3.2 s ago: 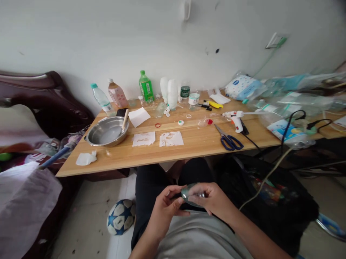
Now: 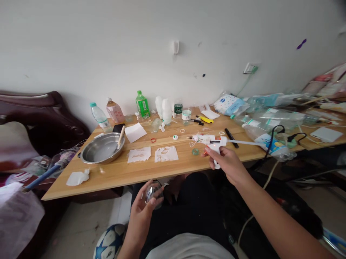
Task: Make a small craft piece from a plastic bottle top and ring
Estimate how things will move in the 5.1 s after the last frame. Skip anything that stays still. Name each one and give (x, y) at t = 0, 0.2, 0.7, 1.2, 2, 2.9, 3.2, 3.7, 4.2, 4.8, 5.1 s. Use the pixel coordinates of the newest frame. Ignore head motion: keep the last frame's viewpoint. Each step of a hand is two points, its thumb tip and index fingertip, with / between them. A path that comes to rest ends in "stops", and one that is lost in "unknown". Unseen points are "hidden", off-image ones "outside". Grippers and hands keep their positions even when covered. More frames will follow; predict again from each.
clear cut plastic bottle top: (153, 194) (150, 190) (147, 194) (148, 192) (141, 194) (145, 200) (145, 200) (146, 198) (147, 198) (148, 199) (148, 200)
white hot glue gun: (212, 142) (204, 150) (192, 168) (191, 174) (176, 205) (179, 212) (178, 212) (180, 212) (181, 212) stops
left hand: (154, 194)/(152, 181) (153, 189)/(146, 176) (139, 189)/(142, 176) (140, 190)/(143, 180) (134, 194)/(137, 184) (139, 197)/(142, 188) (140, 197)/(142, 187) (141, 198)/(140, 185) (144, 200)/(140, 186) (148, 206)/(141, 192) (143, 204)/(141, 196)
right hand: (206, 148)/(206, 154) (198, 156)/(195, 162) (188, 176)/(186, 185) (186, 184)/(184, 192) (175, 210)/(172, 200) (181, 208)/(181, 207) (179, 209)/(181, 208) (182, 206)/(183, 210) (183, 208)/(186, 214) (183, 209)/(188, 217) (184, 209)/(189, 218)

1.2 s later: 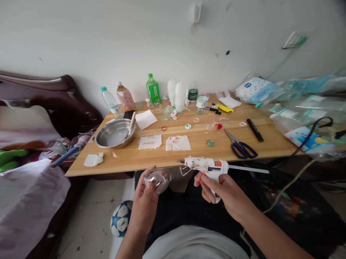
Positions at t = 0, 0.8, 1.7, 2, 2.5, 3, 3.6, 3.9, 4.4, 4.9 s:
clear cut plastic bottle top: (158, 180) (151, 181) (155, 188) (155, 187) (157, 185) (157, 185) (158, 187) stops
white hot glue gun: (208, 166) (190, 198) (192, 204) (191, 204) (193, 204) (194, 205) (194, 207) stops
left hand: (150, 178)/(154, 167) (145, 181)/(148, 171) (150, 184)/(152, 175) (151, 185)/(152, 174) (152, 185)/(151, 172) (155, 188)/(150, 173) (159, 193)/(152, 179) (154, 191)/(152, 183) (156, 193)/(150, 175) (159, 196)/(152, 179)
right hand: (201, 175)/(197, 183) (187, 200)/(185, 190) (193, 199)/(193, 197) (191, 200)/(193, 199) (195, 198)/(195, 200) (195, 199)/(199, 205) (195, 200)/(200, 208) (196, 200)/(201, 209) (197, 201)/(202, 210) (199, 200)/(200, 206)

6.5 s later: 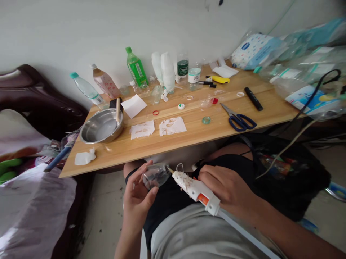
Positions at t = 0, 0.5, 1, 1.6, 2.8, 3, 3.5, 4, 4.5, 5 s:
right hand: (199, 184)/(206, 192) (199, 187)/(201, 187) (201, 185)/(208, 194) (202, 187)/(208, 195) (204, 186)/(208, 195) (203, 189)/(200, 189) (203, 188)/(203, 190) (205, 184)/(210, 194) stops

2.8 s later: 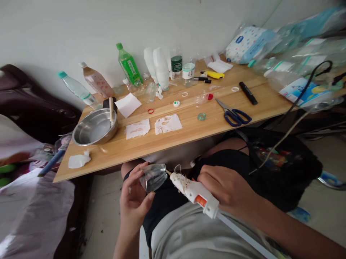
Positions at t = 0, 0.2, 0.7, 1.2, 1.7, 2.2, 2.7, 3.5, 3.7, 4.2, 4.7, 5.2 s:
left hand: (153, 191)/(141, 174) (153, 190)/(141, 175) (153, 191)/(142, 176) (154, 191)/(142, 177) (152, 190)/(142, 173) (153, 191)/(144, 173) (153, 191)/(142, 174) (155, 193)/(146, 181) (154, 193)/(141, 177) (155, 192)/(153, 188) (155, 194)/(149, 187) (155, 191)/(149, 176)
right hand: (200, 184)/(205, 192) (200, 187)/(197, 187) (200, 186)/(200, 188) (201, 182)/(206, 192) (199, 182)/(202, 188) (201, 179)/(208, 192) (201, 183)/(206, 192) (201, 187)/(206, 193) (203, 186)/(209, 196) (198, 191)/(208, 194) (198, 193)/(209, 197) (198, 194)/(210, 198)

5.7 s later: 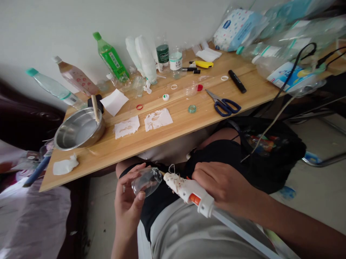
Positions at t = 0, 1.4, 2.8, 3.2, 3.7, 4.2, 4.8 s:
left hand: (143, 191)/(137, 176) (148, 193)/(136, 173) (149, 194)/(136, 182) (147, 194)/(135, 179) stops
right hand: (193, 183)/(202, 191) (197, 184)/(203, 193) (196, 183)/(203, 192) (193, 186)/(203, 192) (191, 188)/(205, 191) (189, 196)/(204, 191) (188, 198)/(204, 189)

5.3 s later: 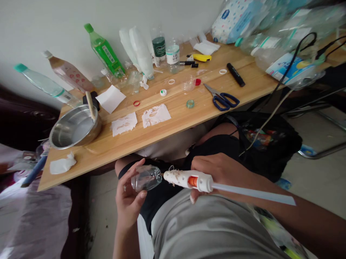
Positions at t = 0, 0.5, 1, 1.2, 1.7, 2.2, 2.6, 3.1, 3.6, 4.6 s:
clear cut plastic bottle top: (146, 178) (146, 178) (145, 175) (145, 176) (143, 171) (148, 169) (151, 170) (150, 169) (147, 169) (143, 167)
white hot glue gun: (189, 180) (189, 179) (188, 177) (187, 176) (183, 169) (186, 151) (307, 42) (257, 44) (228, 51) (226, 49)
left hand: (145, 191)/(133, 172) (144, 189)/(133, 170) (143, 186)/(133, 168) (143, 185)/(134, 169) (137, 174)/(134, 161) (142, 168)/(146, 168) (145, 168)/(149, 165) (144, 169)/(148, 164) (139, 169)/(143, 163) (132, 169)/(146, 163)
right hand: (188, 193)/(202, 184) (191, 194)/(204, 184) (185, 194)/(201, 180) (185, 192)/(202, 179) (186, 178)/(190, 173) (181, 161)/(182, 161) (260, 71)/(269, 69) (239, 68)/(244, 68) (219, 66)/(222, 62) (192, 105)/(193, 98)

